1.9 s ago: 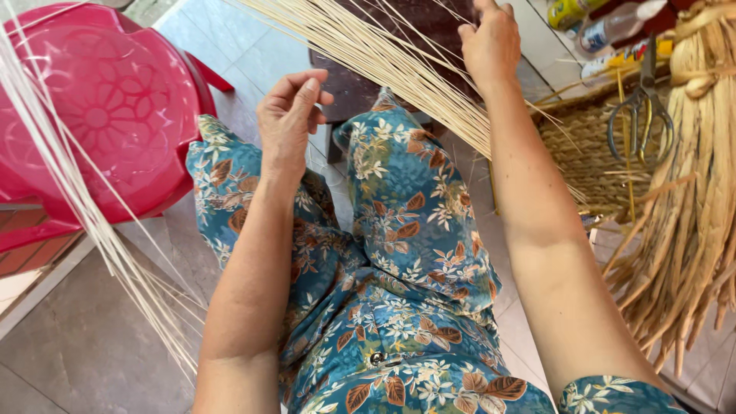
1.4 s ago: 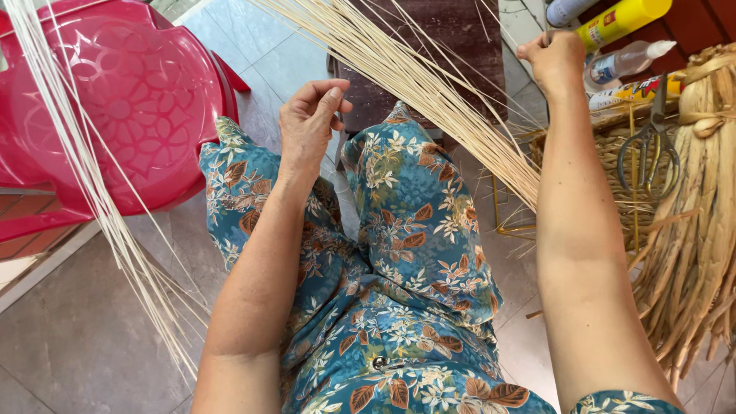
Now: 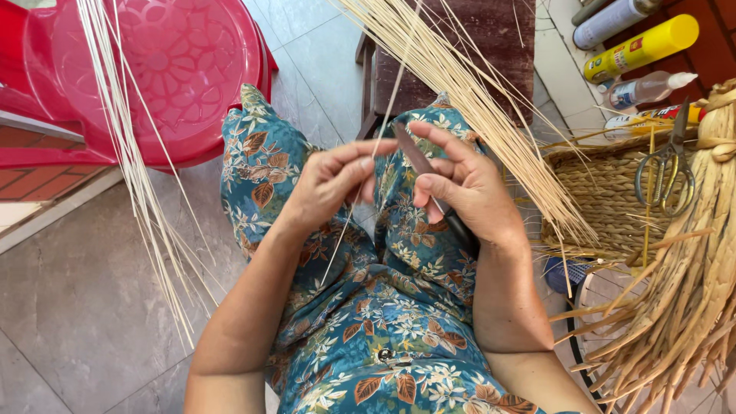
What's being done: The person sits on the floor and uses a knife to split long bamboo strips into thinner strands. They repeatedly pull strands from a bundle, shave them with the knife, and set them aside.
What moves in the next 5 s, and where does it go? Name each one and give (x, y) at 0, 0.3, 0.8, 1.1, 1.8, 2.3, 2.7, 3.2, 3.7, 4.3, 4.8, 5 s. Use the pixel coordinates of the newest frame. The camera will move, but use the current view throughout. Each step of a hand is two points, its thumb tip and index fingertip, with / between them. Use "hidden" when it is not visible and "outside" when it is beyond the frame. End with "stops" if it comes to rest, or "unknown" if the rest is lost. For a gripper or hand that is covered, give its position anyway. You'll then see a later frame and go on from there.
black-handled knife: (435, 186) (413, 191) (468, 168) (541, 165) (422, 200) (451, 185) (521, 169) (583, 169) (423, 192) (541, 166) (519, 181) (448, 226)
single thin bamboo strip: (377, 144) (404, 157) (469, 138) (506, 143) (431, 114) (476, 132) (481, 144) (322, 169) (465, 128) (443, 159) (330, 132) (268, 118)
left hand: (369, 162)/(389, 146) (374, 199)/(392, 187) (352, 229)/(368, 220) (300, 243)/(317, 238) (357, 205)/(372, 199) (334, 228)/(349, 218) (268, 236)/(284, 225) (239, 227)/(256, 217) (342, 214)/(353, 210) (256, 242)/(271, 237) (214, 177)/(225, 166) (300, 138)/(299, 119)
right hand: (422, 180)/(416, 130) (400, 188)/(392, 157) (459, 158)/(463, 137) (539, 138)/(545, 128) (417, 198)/(412, 151) (443, 171)/(438, 153) (521, 141)/(521, 125) (597, 129)/(607, 108) (416, 181)/(412, 153) (550, 133)/(553, 119) (528, 144)/(530, 116) (450, 209)/(434, 184)

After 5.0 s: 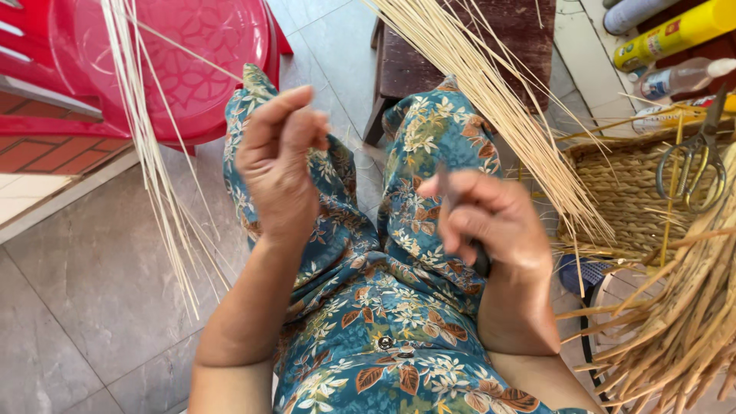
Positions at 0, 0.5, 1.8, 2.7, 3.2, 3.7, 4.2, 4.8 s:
black-handled knife: (453, 213) (447, 187) (435, 186) (431, 188) (458, 178) (573, 142) (429, 181) (421, 199)
single thin bamboo strip: (270, 94) (297, 161) (390, 171) (380, 180) (355, 199) (282, 193) (305, 147) (378, 170)
left hand: (302, 117)/(302, 97) (400, 152)/(404, 131) (372, 185)/(376, 178) (355, 199)/(361, 189) (345, 210)/(348, 201) (279, 199)/(287, 188) (295, 169)/(295, 145) (371, 181)/(371, 175)
right hand: (457, 195)/(441, 168) (443, 163)/(436, 120) (425, 171)/(419, 142) (422, 173)/(418, 146) (453, 157)/(449, 138) (592, 91)/(595, 65) (412, 156)/(397, 138) (403, 175)/(391, 139)

